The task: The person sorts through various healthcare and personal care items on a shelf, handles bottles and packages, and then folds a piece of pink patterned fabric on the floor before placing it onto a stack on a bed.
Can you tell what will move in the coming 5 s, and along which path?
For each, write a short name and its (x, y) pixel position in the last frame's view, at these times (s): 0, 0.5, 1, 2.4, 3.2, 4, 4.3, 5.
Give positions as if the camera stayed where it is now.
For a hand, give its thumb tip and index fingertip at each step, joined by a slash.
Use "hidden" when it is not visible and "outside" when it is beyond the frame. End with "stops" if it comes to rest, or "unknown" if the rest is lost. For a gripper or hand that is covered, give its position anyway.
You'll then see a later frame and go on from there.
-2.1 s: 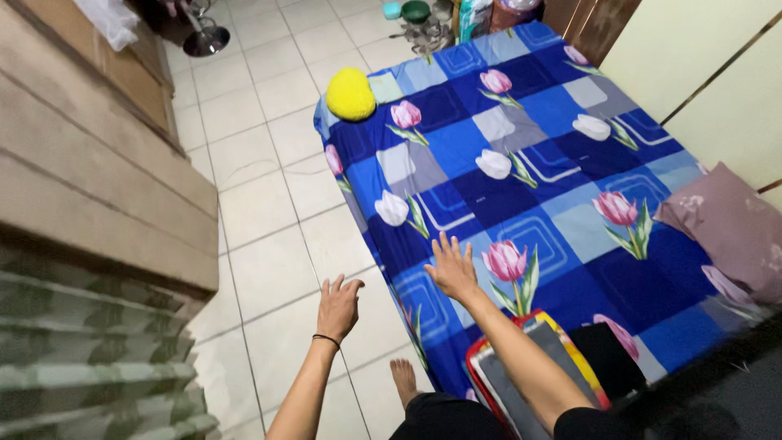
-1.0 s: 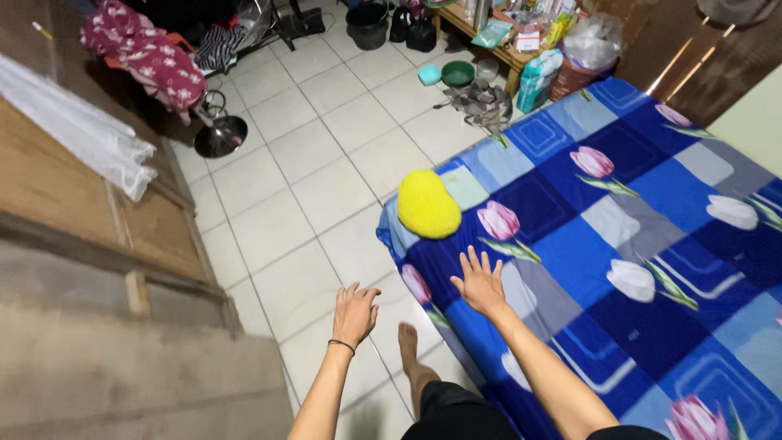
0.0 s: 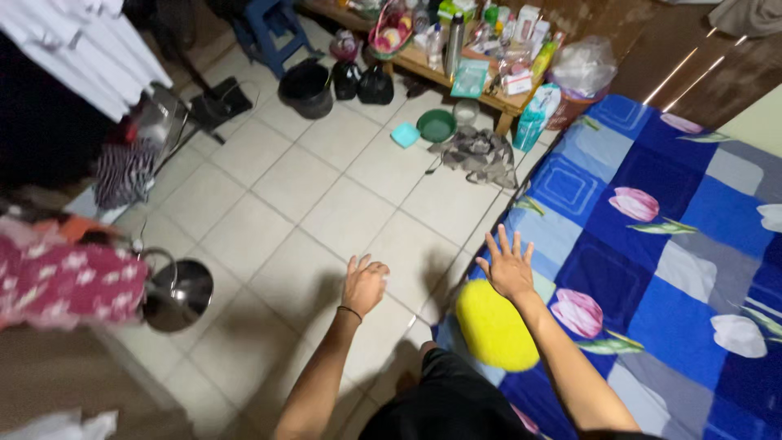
clear cotton pad pack with red stripe: (517, 81) (517, 81) (517, 81) (517, 81) (526, 70) (525, 83) (526, 87) (497, 84)
left hand: (382, 282)/(386, 274) (377, 166)/(379, 170) (390, 85)/(403, 75) (477, 63)/(481, 62) (504, 65)/(507, 66) (519, 65)/(520, 62) (514, 74)/(516, 69) (487, 65)/(488, 65)
right hand: (478, 261)/(489, 234) (450, 162)/(464, 145) (442, 81)/(456, 64) (507, 64)/(518, 56) (513, 78)/(521, 68) (532, 74)/(536, 72) (531, 80)/(544, 75) (523, 59)/(526, 61)

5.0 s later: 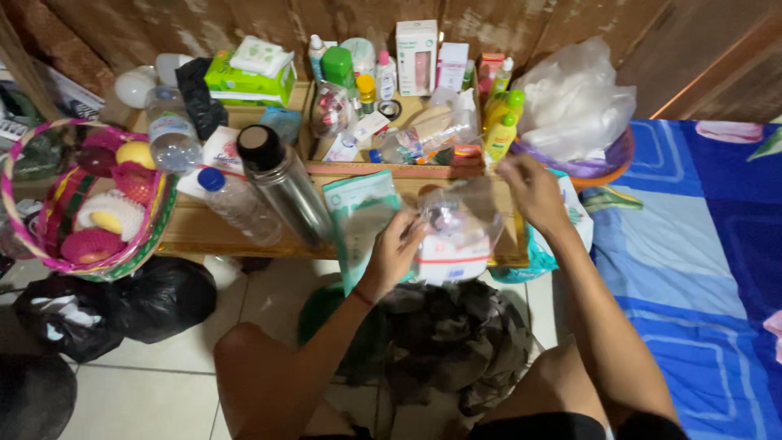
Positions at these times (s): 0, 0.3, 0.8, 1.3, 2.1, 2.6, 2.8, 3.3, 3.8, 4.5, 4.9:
clear cotton pad pack with red stripe: (456, 242) (412, 293) (430, 291) (448, 300) (475, 300) (470, 309) (481, 289) (488, 278) (497, 299) (537, 249) (527, 240)
empty plastic bottle with blue cap and label: (418, 142) (405, 144) (483, 78) (527, 153) (503, 175) (501, 168) stops
left hand: (423, 230)/(421, 222) (385, 275)/(378, 269) (399, 272)/(401, 262) (422, 281)/(422, 274) (445, 286)/(446, 273) (440, 291)/(443, 290) (447, 272)/(455, 257) (449, 270)/(454, 265) (464, 277)/(466, 277) (462, 243)/(454, 231) (390, 271)/(386, 263)
right hand: (504, 170)/(506, 168) (411, 141)/(405, 116) (471, 119)/(503, 72) (506, 175)/(544, 150) (503, 219)/(513, 174) (497, 170)/(502, 164) (495, 171)/(507, 167) (534, 157)/(535, 157) (639, 93)/(633, 109) (554, 265)/(547, 263) (548, 264)/(551, 263)

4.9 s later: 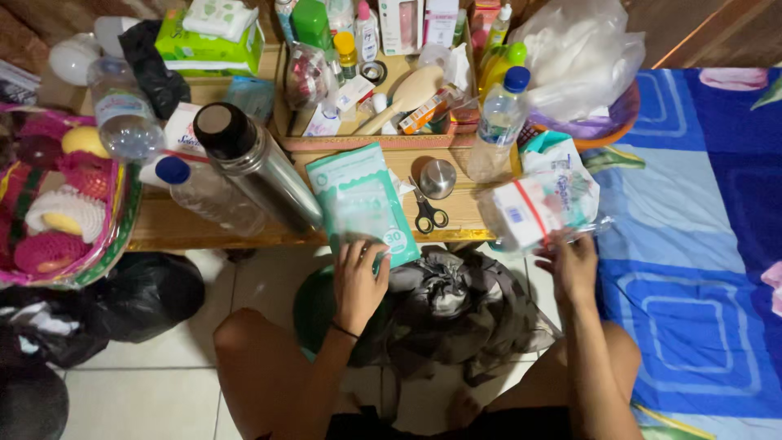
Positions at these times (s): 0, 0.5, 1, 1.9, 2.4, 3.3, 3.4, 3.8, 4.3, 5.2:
clear cotton pad pack with red stripe: (530, 210) (556, 178) (548, 185) stops
empty plastic bottle with blue cap and label: (499, 125) (499, 125) (481, 185) (485, 198) stops
teal flat pouch: (362, 205) (354, 207) (354, 207) (357, 211) (375, 216) (687, 277) (675, 280) (675, 274) stops
crumpled white tissue: (402, 186) (402, 186) (402, 186) hidden hidden (397, 199) (389, 193) (394, 190) (418, 196) (587, 80)
left hand: (388, 257)/(384, 249) (454, 218)/(447, 191) (441, 242)/(438, 219) (350, 252)/(351, 237) (351, 230)/(365, 216) (390, 201)/(381, 166) (391, 200)/(389, 178) (384, 186)/(387, 169) (423, 192)/(429, 180) (449, 183)/(450, 165)
right hand: (553, 236)/(557, 234) (580, 204)/(589, 202) (466, 226)/(491, 189) (400, 231)/(416, 223) (414, 230)/(419, 193) (693, 282)/(691, 290) (678, 288)/(703, 300) (680, 222)/(687, 212) (430, 220)/(441, 197) (534, 139)/(527, 127)

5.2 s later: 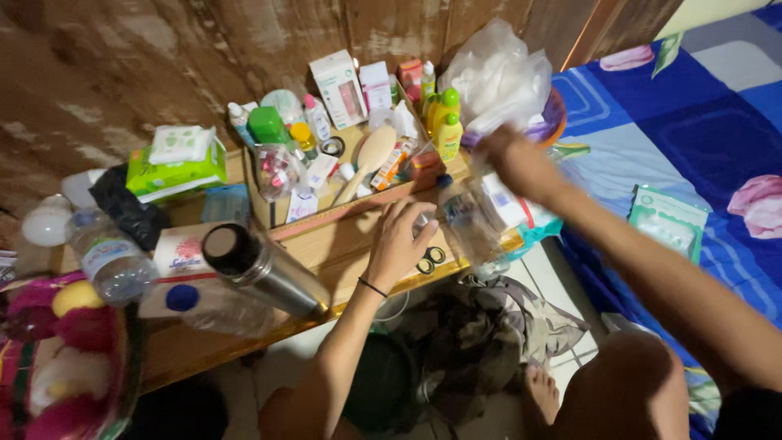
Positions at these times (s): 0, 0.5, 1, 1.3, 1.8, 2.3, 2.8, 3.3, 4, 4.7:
crumpled white tissue: (516, 96) (557, 38) (529, 73) (532, 76) hidden hidden hidden hidden hidden hidden
green round basin: (381, 376) (381, 376) (381, 376) (381, 376) (381, 376) (369, 373) (330, 358) (311, 351) stops
turquoise square container: hidden hidden outside outside outside outside outside (274, 427) (277, 417) (277, 417)
grey camouflage cloth: (495, 336) (495, 336) (495, 336) (495, 336) (495, 336) (495, 336) (495, 336) (495, 336) (500, 352) (601, 379)
left hand: (435, 223)/(430, 207) (426, 226)/(425, 216) (427, 235)/(424, 228) (428, 239)/(424, 231) (392, 337)/(380, 335) outside outside outside (436, 391)/(431, 383) (452, 361)/(453, 353)
right hand: (491, 161)/(481, 153) (567, 43)/(573, 34) (525, 67)/(520, 61) (524, 70)/(520, 66) (458, 271)/(466, 268) (409, 375)/(412, 370) (371, 361)/(374, 344) (366, 363)/(358, 353) (532, 365)/(512, 347) (617, 421)/(587, 381)

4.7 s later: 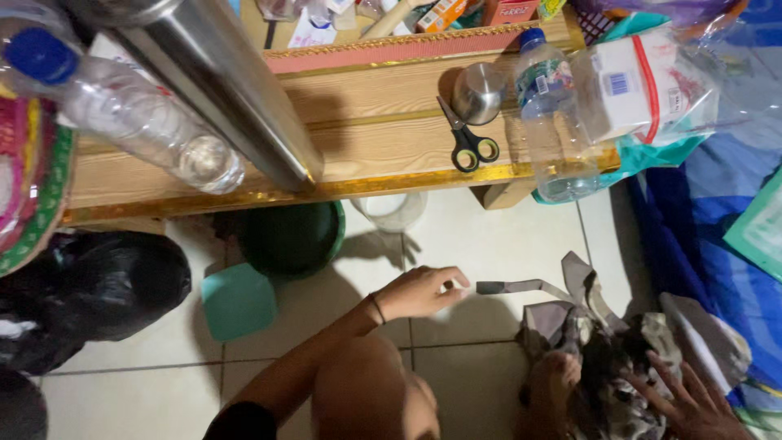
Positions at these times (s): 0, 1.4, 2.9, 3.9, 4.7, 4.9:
clear cotton pad pack with red stripe: (648, 88) (637, 92) outside (778, 113) stops
empty plastic bottle with blue cap and label: (552, 116) (552, 116) outside outside hidden hidden
grey camouflage cloth: (641, 367) outside hidden hidden hidden hidden
left hand: (461, 294)/(463, 285) (514, 169)/(516, 159) (651, 67)/outside outside/(772, 99) (546, 140)/(543, 138) (509, 148)/(505, 142)
right hand: (629, 412)/(609, 361) (731, 126)/(742, 105) outside outside unknown

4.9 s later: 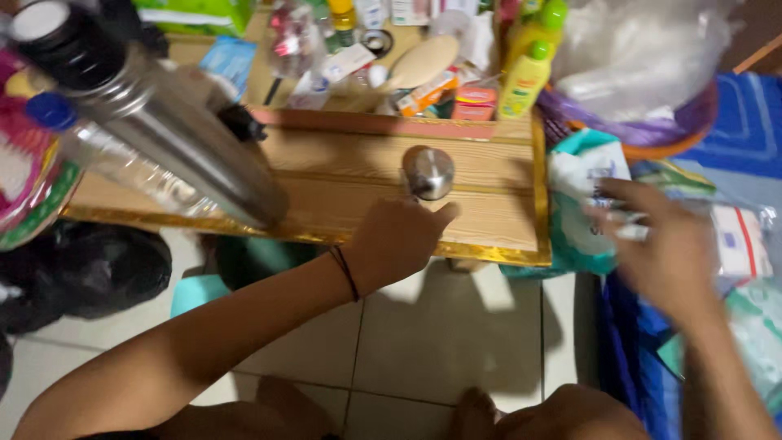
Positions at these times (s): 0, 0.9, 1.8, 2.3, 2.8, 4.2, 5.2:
steel thermos cup lid: (429, 172) (107, 5) (120, 71) outside outside (687, 85) hidden
steel thermos flask: (159, 128) (187, 98) (201, 133) (314, 35) (610, 77) (587, 140) (513, 136)
wooden hairbrush: (419, 64) (419, 64) (419, 64) hidden hidden (423, 67) (283, 170)
left hand: (436, 232)/(437, 225) (204, 118)/(23, 60) (208, 127)/(90, 66) (338, 45)/outside (678, 91)/outside (384, 90)/(385, 80) (313, 204)/(322, 206)
right hand: (586, 218)/(599, 188) (128, 40)/outside (19, 43)/outside unknown

